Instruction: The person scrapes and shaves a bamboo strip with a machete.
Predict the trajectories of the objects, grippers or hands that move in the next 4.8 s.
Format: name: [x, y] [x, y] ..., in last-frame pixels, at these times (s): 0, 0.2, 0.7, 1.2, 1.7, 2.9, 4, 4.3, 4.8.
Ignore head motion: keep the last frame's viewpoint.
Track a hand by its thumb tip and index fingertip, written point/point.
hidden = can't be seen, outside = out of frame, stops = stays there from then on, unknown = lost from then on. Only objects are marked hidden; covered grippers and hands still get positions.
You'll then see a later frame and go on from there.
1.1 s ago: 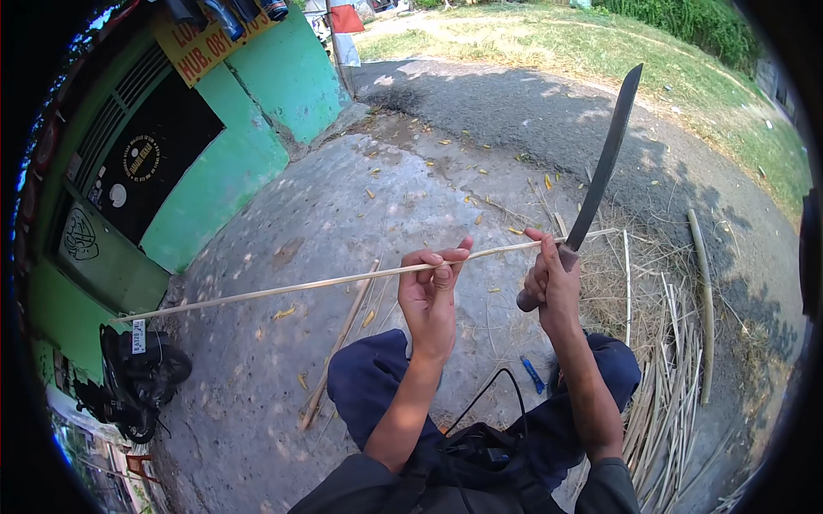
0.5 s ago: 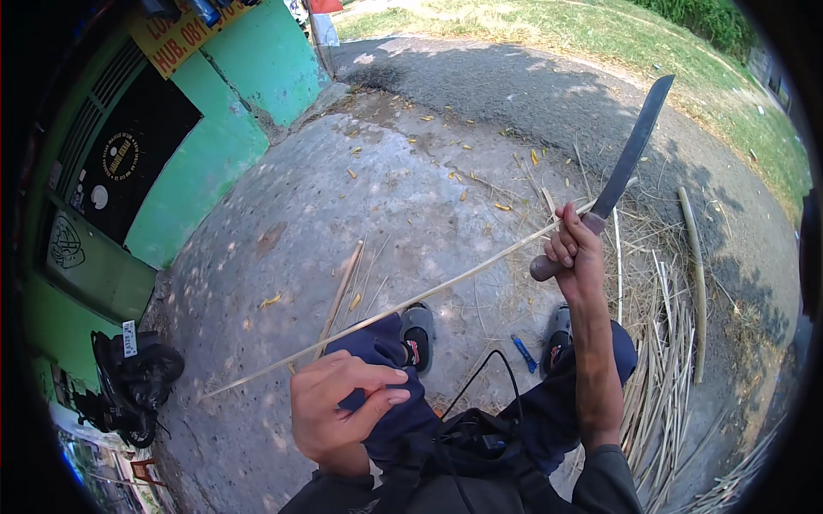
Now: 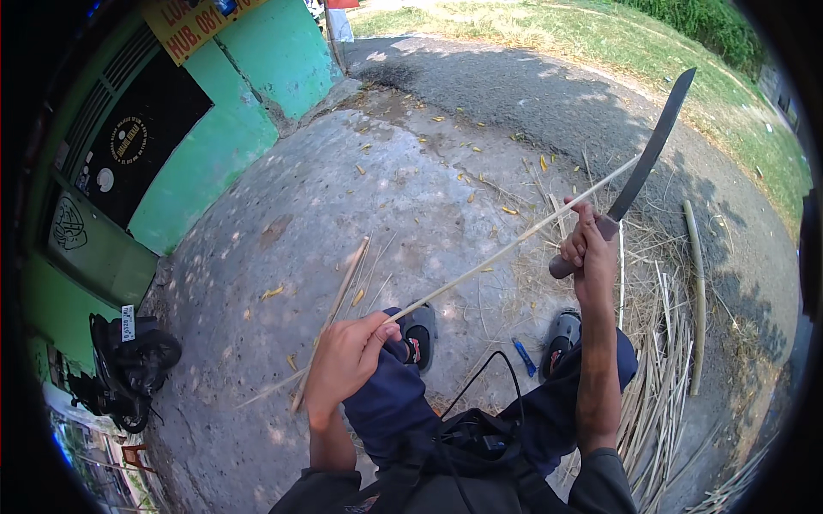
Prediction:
machete with a long dark blade: [639, 176] [624, 130] [385, 260] [399, 226] [382, 243] [430, 180] [384, 237] [415, 193] [386, 248]
long thin bamboo strip: [457, 280] [421, 225] [469, 218] [480, 236] [484, 238] [488, 248] [483, 241] [484, 254] [481, 243]
left hand: [394, 323]/[391, 331] [397, 290]/[400, 311] [440, 293]/[449, 310] [447, 313]/[450, 326] [450, 324]/[451, 344] [433, 350]/[432, 359] [440, 347]/[441, 361] [442, 357]/[443, 374] [434, 355]/[434, 371]
right hand: [587, 202]/[568, 214] [573, 211]/[573, 226] [485, 282]/[491, 278] [488, 283]/[492, 272] [486, 283]/[492, 277] [502, 255]/[508, 251] [481, 284]/[485, 278] [487, 270]/[494, 266] [488, 278]/[491, 274]

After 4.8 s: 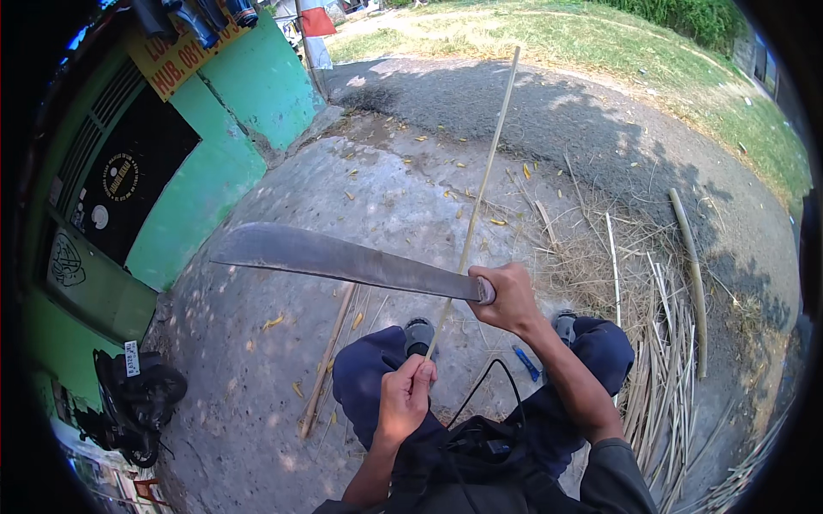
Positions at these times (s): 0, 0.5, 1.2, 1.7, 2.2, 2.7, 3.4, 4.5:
machete with a long dark blade: [375, 269] [388, 249] [448, 167] [516, 156] [531, 161] [390, 245] [372, 265] [406, 207]
long thin bamboo strip: [464, 254] [459, 254] [464, 297] [457, 298] [458, 294] [455, 290] [444, 277] [451, 292]
left hand: [430, 365]/[432, 381] [426, 375]/[431, 394] [414, 379]/[415, 385] [418, 380]/[410, 374] [456, 306]/[451, 304] [451, 302]/[451, 307] [437, 303]/[438, 305] [444, 313]/[444, 317]
right hand: [475, 287]/[478, 283] [478, 282]/[481, 277] [491, 261]/[488, 253] [480, 267]/[481, 265] [474, 272]/[479, 275] [469, 294]/[478, 291] [458, 295]/[462, 291] [466, 282]/[468, 277]

